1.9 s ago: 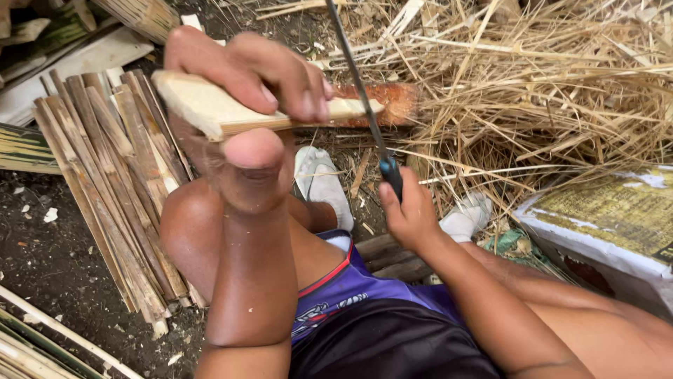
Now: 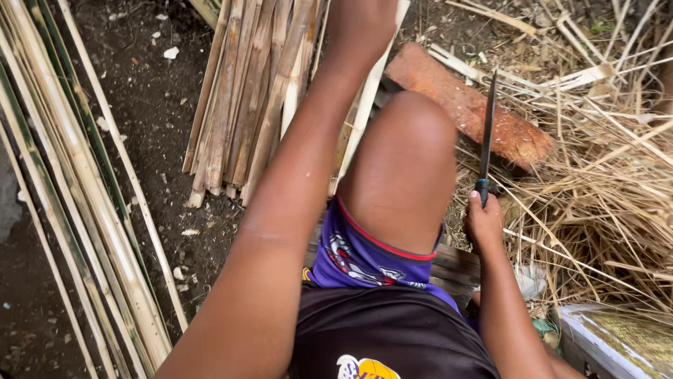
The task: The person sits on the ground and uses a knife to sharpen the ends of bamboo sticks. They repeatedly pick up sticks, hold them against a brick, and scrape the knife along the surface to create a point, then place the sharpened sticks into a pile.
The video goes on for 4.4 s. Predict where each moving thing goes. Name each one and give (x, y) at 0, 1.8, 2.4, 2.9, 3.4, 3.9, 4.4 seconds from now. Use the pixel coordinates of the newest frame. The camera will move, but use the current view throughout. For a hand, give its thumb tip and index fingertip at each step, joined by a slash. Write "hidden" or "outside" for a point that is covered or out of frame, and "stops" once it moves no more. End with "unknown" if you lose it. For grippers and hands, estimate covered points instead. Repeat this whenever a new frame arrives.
knife with black and blue handle: (488, 137) (593, 226) (614, 234) (627, 236) (603, 178) (564, 185) (463, 177)
left hand: (371, 13)/outside outside outside outside outside outside outside
right hand: (473, 193)/(472, 202) (567, 252)/(558, 261) (558, 311)/(578, 299) (561, 305)/(574, 293) (540, 303)/(567, 293) (528, 249)/(541, 246) (512, 259)/(531, 246)

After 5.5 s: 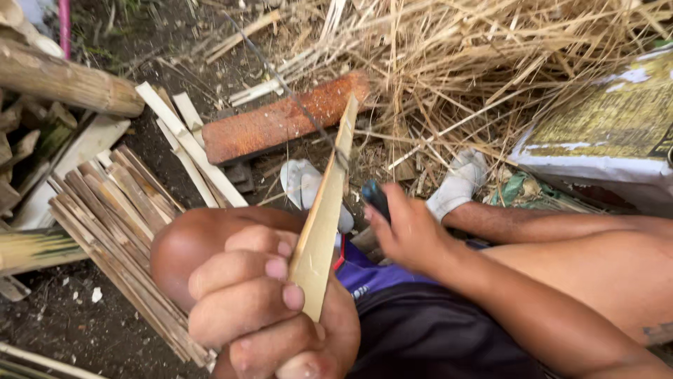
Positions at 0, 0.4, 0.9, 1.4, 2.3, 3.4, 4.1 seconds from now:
knife with black and blue handle: (305, 111) (320, 187) (349, 151) (366, 105) (358, 107) (375, 106) (301, 91)
pale split bamboo stick: (324, 216) (322, 214) (311, 183) (250, 168) (169, 120) (144, 129) (177, 140)
left hand: (312, 371)/(314, 317) (328, 319)/(324, 324) (290, 272)/(278, 298) (93, 258)/(125, 232) outside outside/(41, 119) (44, 192)/(82, 135)
right hand: (366, 224)/(375, 203) (367, 227)/(375, 207) (360, 170)/(368, 159) (380, 145)/(390, 134) (364, 143)/(373, 139) (388, 144)/(399, 139) (351, 179)/(359, 162)

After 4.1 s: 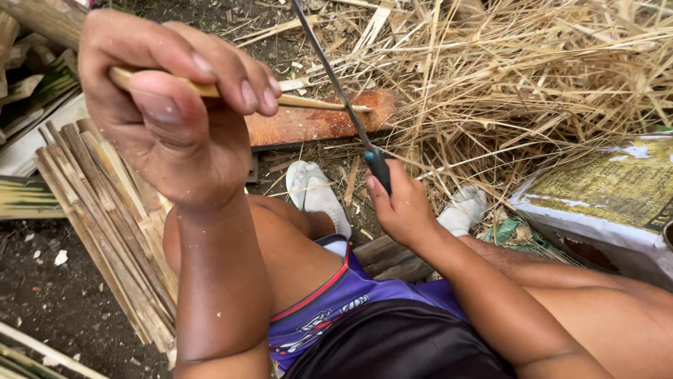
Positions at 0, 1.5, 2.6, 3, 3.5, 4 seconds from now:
knife with black and blue handle: (342, 95) (370, 107) (382, 112) (373, 173) (343, 164) (313, 164)
pale split bamboo stick: (282, 100) (265, 91) (252, 47) (316, 174) (343, 176) (302, 161)
left hand: (171, 115)/(192, 76) (137, 45)/(165, 45) (283, 42)/(299, 33) (202, 151)/(236, 123) (246, 221)/(253, 202) (165, 196)/(188, 180)
right hand: (371, 187)/(380, 173) (376, 167)/(386, 167) (402, 178)/(407, 178) (395, 247)/(402, 222) (369, 230)/(382, 206) (362, 231)/(373, 205)

